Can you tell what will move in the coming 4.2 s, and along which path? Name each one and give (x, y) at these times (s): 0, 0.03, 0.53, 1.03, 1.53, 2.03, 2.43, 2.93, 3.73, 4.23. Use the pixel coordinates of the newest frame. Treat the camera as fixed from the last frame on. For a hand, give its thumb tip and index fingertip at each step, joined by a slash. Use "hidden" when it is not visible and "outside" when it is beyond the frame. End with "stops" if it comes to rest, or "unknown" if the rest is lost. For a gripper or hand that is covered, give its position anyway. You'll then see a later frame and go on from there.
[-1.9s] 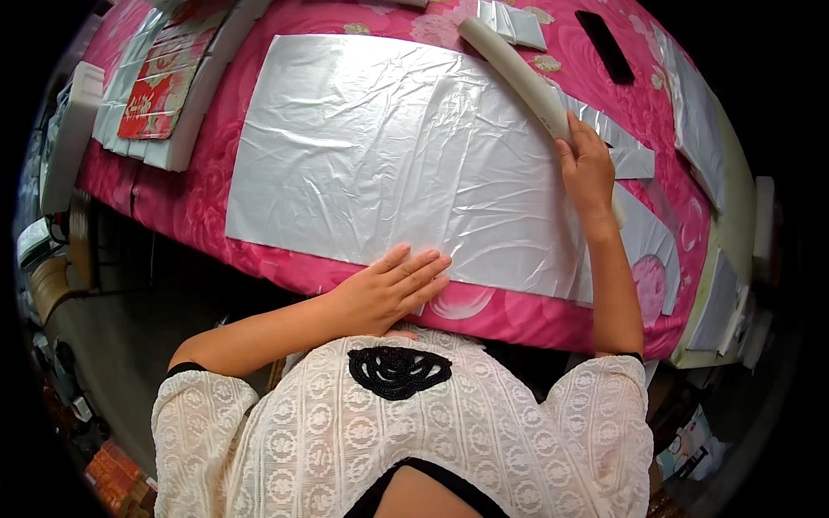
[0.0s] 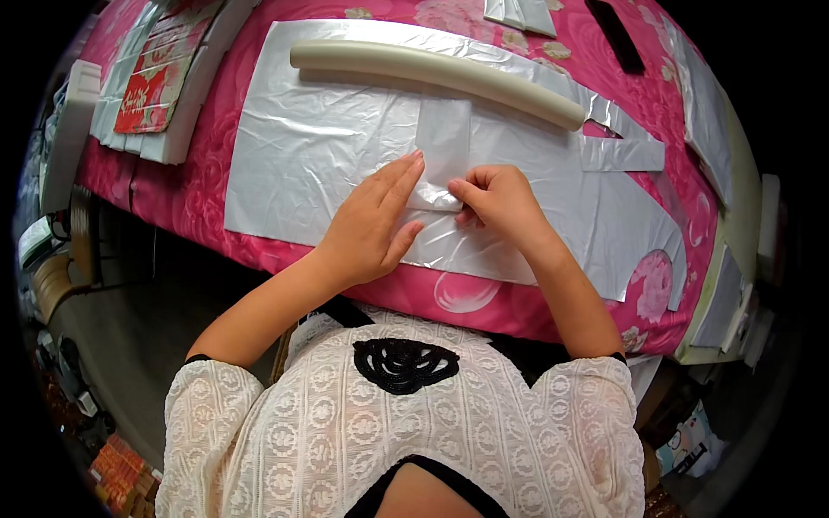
folded translucent plastic bag: (443, 153) (443, 156) (442, 164) (442, 203) (433, 197) (437, 180) (443, 183) (434, 179) (399, 191) (543, 18)
left hand: (421, 225)/(423, 165) (426, 231)/(429, 166) (424, 242)/(434, 191) (419, 250)/(418, 225) (411, 237)/(415, 194) (424, 198)/(419, 130) (467, 247)/(440, 150) (388, 264)/(403, 225) (339, 282)/(336, 252) (346, 282)/(348, 247)
right hand: (452, 186)/(454, 196) (452, 184)/(454, 197) (450, 203)/(447, 158) (466, 205)/(449, 185) (457, 206)/(457, 206) (455, 185)/(472, 209) (456, 187)/(466, 207) (411, 191)/(416, 144) (417, 187)/(421, 179) (558, 34)/(564, 30)

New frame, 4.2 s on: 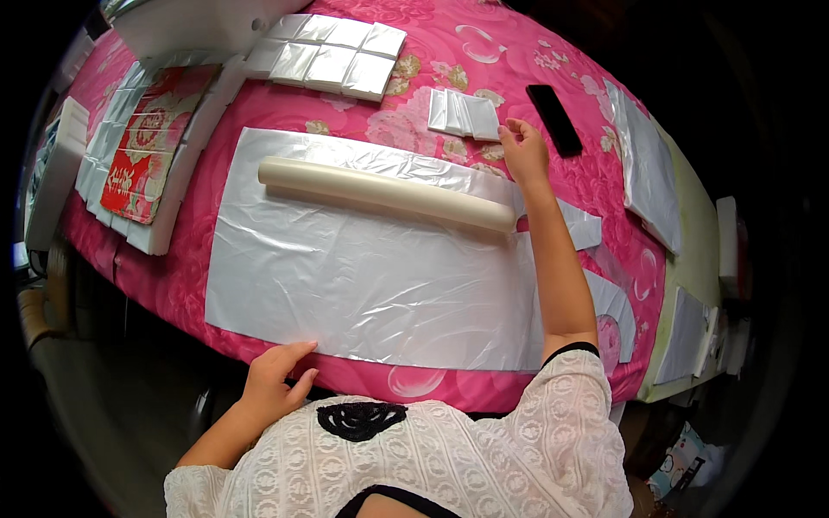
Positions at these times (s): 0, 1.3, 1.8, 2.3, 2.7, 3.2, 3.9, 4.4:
cream plastic rolling tube: (386, 192) (386, 192) (396, 195) (458, 300) (483, 303) (493, 304) stops
translucent plastic bag with handles: (356, 256) (356, 256) (356, 256) (356, 256) (457, 284) (480, 315) (379, 249) (409, 279)
left hand: (313, 373)/(313, 344) (311, 304)/(324, 276) (333, 306)/(345, 274) (459, 353)/(478, 300) (488, 352)/(502, 302) (510, 345)/(510, 315) (271, 243)/(271, 245) (456, 313)/(476, 271)
right hand: (499, 129)/(506, 122) (648, 235)/(658, 233) (443, 228)/(451, 191) (502, 320)/(515, 289) (622, 311)/(624, 305) (522, 343)/(534, 339) (465, 399)/(477, 396) (465, 405)/(476, 399)

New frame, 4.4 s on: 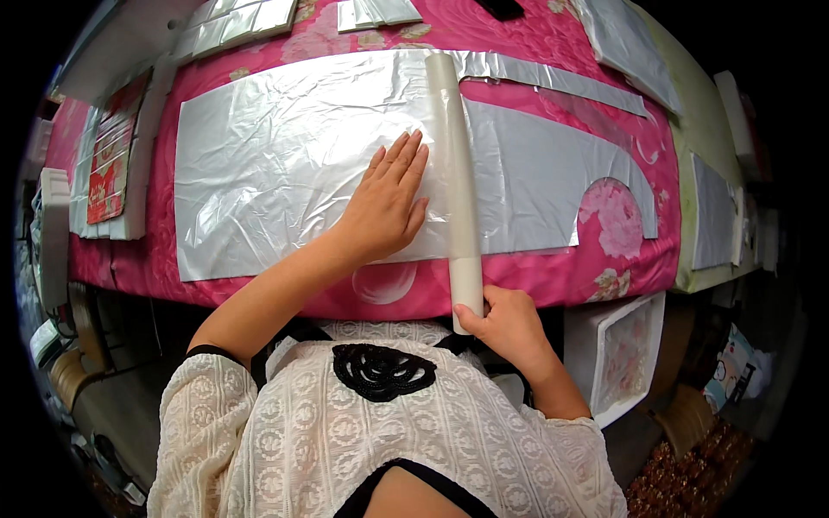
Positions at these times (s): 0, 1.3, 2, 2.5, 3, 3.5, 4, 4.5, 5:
cream plastic rolling tube: (459, 188) (456, 178) (456, 178) (454, 183) (399, 189) (252, 217) (242, 216) (270, 209) (219, 221)
translucent plastic bag with handles: (343, 168) (367, 146) (309, 156) (318, 165) (297, 168) (269, 170) (257, 173) (277, 172) (241, 179)
left hand: (418, 200)/(424, 146) (428, 215)/(422, 159) (341, 164)/(305, 110) (215, 221)/(225, 192) (126, 244)/(146, 219) (149, 257)/(153, 249) (176, 216)/(168, 221) (258, 282)/(248, 251) (228, 334)/(218, 314)
right hand: (460, 310)/(477, 304) (672, 107)/(664, 91) (310, 242)/(284, 131) (447, 232)/(451, 162) (374, 257)/(361, 197) (280, 268)/(252, 229) (250, 277)/(221, 235) (307, 274)/(275, 225) (206, 284)/(189, 253)

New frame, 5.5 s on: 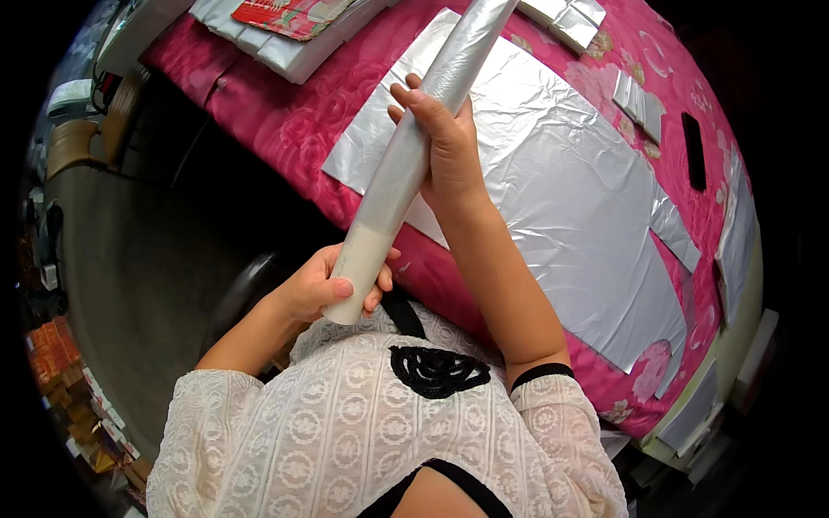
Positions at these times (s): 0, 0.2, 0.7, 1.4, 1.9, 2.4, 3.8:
cream plastic rolling tube: (414, 145) (473, 158) (571, 233) (464, 244) (461, 247) (410, 305) (582, 187)
translucent plastic bag with handles: (431, 110) (493, 110) (581, 181) (487, 228) (481, 233) (589, 224) (529, 224)
left hand: (350, 286)/(394, 252) (414, 281)/(424, 243) (444, 318)/(484, 313) (396, 292)/(394, 290) (393, 306)/(394, 284) (327, 320)/(334, 321) (469, 335)/(518, 298)
right hand: (412, 91)/(434, 69) (471, 94)/(478, 79) (565, 185)/(545, 147) (603, 162)/(595, 157) (569, 177)/(565, 184) (674, 210)/(671, 210) (576, 208)/(583, 173)

